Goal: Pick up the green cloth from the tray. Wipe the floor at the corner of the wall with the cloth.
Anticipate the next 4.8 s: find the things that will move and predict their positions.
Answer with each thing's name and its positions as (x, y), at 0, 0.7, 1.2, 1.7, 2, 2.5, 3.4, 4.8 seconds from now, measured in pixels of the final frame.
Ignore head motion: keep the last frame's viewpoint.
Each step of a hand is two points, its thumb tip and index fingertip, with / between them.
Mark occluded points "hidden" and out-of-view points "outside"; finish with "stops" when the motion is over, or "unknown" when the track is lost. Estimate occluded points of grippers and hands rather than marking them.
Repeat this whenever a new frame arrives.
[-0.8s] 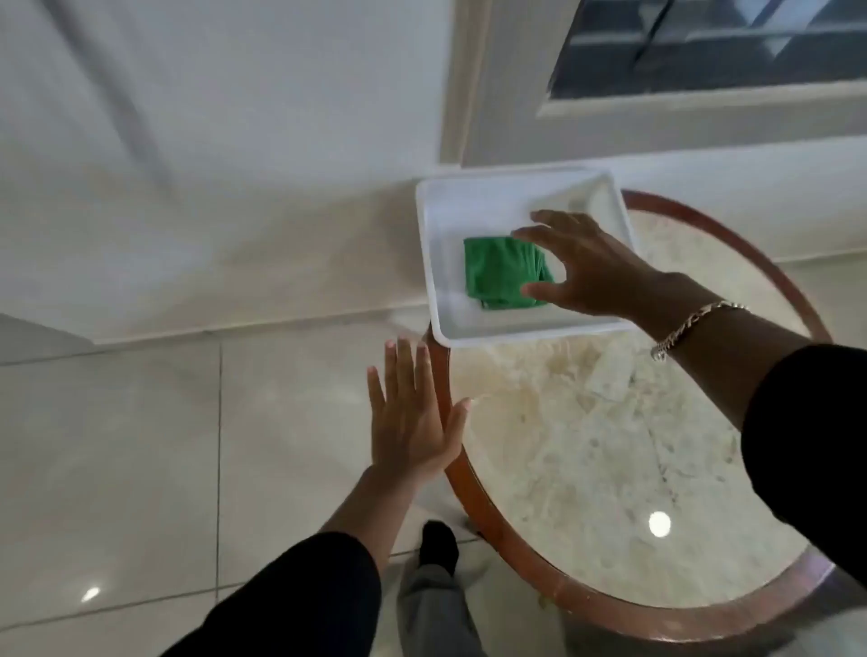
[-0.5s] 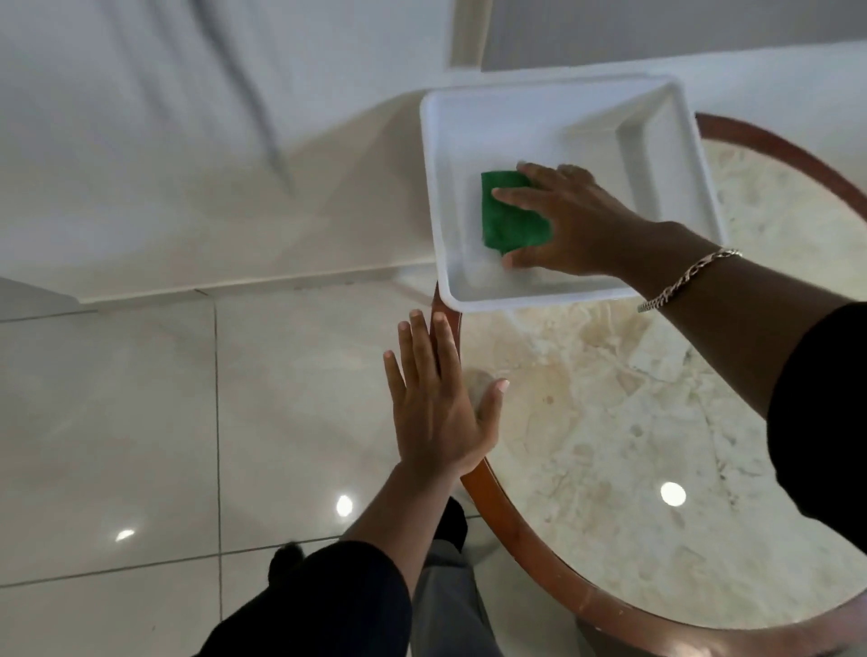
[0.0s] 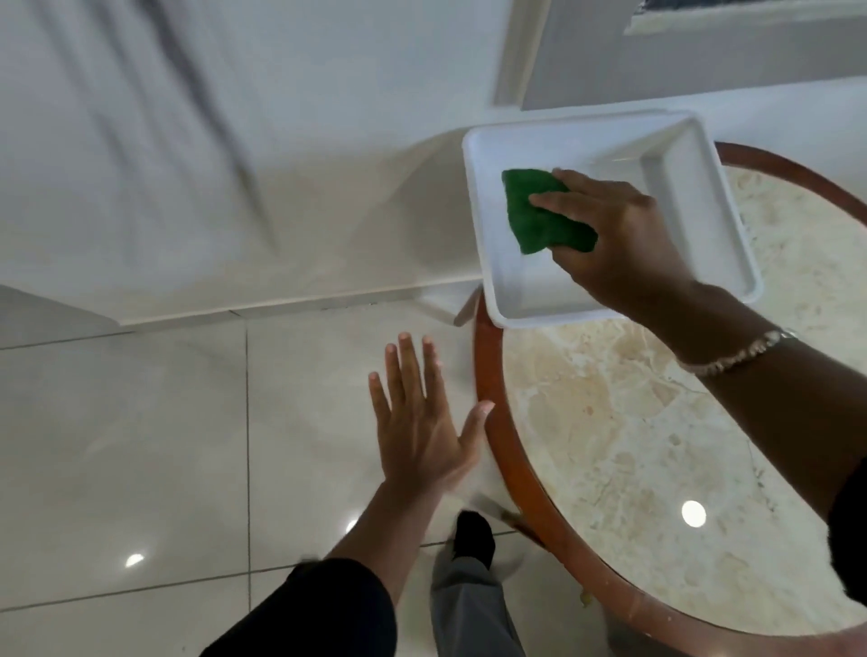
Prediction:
green cloth: (545, 211) (318, 370) (354, 340) (377, 325) (358, 323) (347, 324) (380, 324) (365, 318)
left hand: (484, 399)/(425, 343) (268, 409)/(237, 365) (307, 378)/(293, 347) (312, 372)/(298, 343) (310, 373)/(298, 344) (302, 376)/(294, 346) (297, 376)/(287, 347) (289, 380)/(278, 350)
right hand: (560, 241)/(539, 191) (328, 390)/(318, 360) (345, 354)/(353, 331) (358, 325)/(374, 310) (346, 331)/(351, 313) (336, 333)/(337, 317) (366, 328)/(375, 311) (360, 321)/(365, 310)

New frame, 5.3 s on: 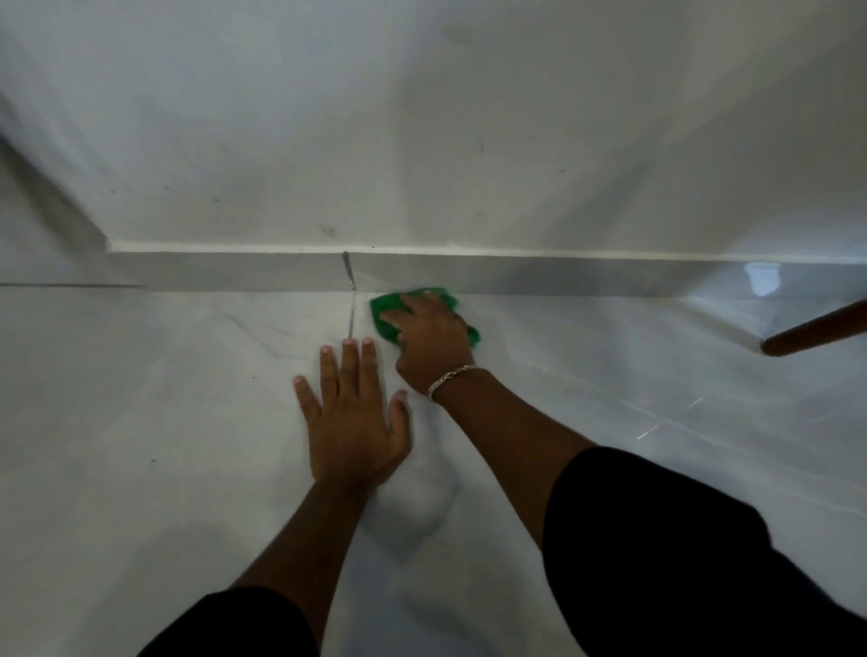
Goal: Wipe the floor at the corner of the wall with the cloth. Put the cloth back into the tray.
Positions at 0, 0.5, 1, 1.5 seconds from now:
green cloth: (417, 316) (429, 377) hidden hidden
left hand: (399, 393)/(363, 347) (427, 360)/(449, 370) unknown
right hand: (407, 352)/(389, 317) (463, 403)/(434, 309) unknown

